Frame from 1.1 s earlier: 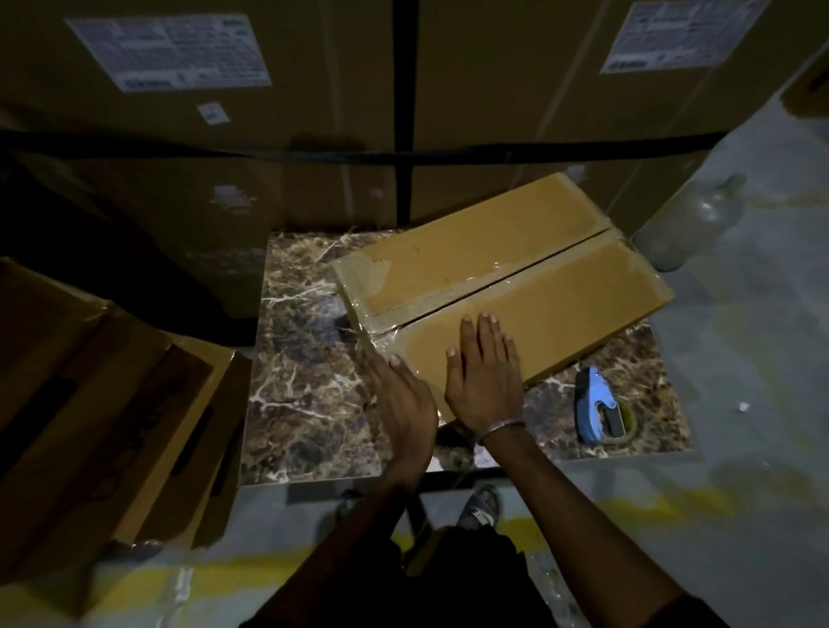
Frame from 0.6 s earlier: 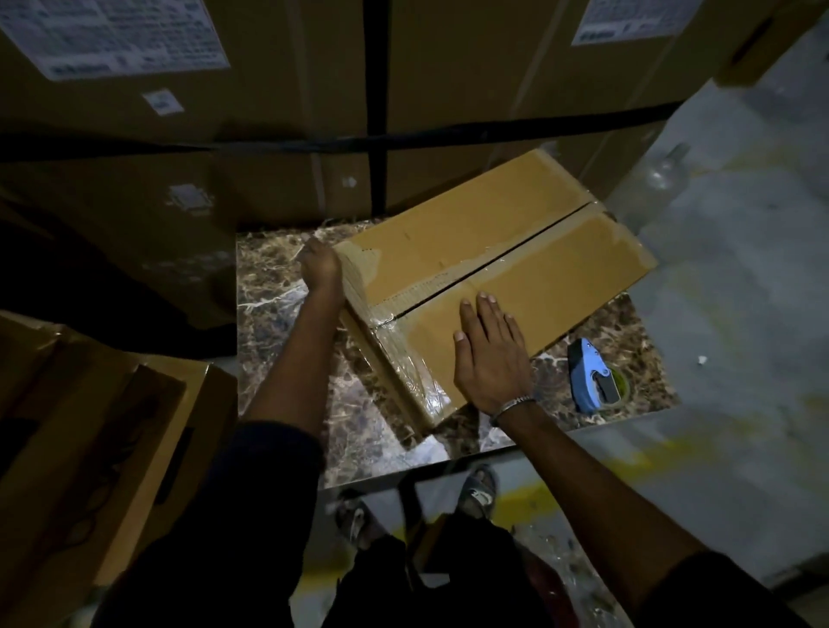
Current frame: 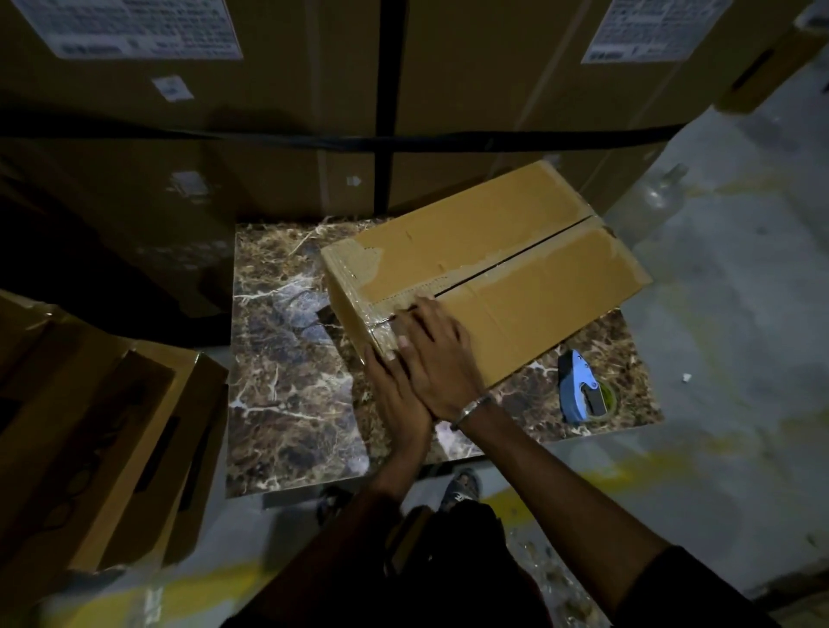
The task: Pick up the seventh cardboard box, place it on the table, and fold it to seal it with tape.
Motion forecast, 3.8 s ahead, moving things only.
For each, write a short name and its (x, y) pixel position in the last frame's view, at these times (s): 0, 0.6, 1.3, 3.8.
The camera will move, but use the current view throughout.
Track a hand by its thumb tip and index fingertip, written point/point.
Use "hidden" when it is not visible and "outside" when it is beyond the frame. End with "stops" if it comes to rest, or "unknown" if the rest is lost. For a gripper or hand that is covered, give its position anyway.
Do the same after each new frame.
left hand: (393, 351)/(371, 342) (399, 306)/(357, 293) (406, 306)/(361, 300) unknown
right hand: (406, 337)/(400, 309) (563, 217)/(584, 199) (604, 206)/(586, 213) unknown

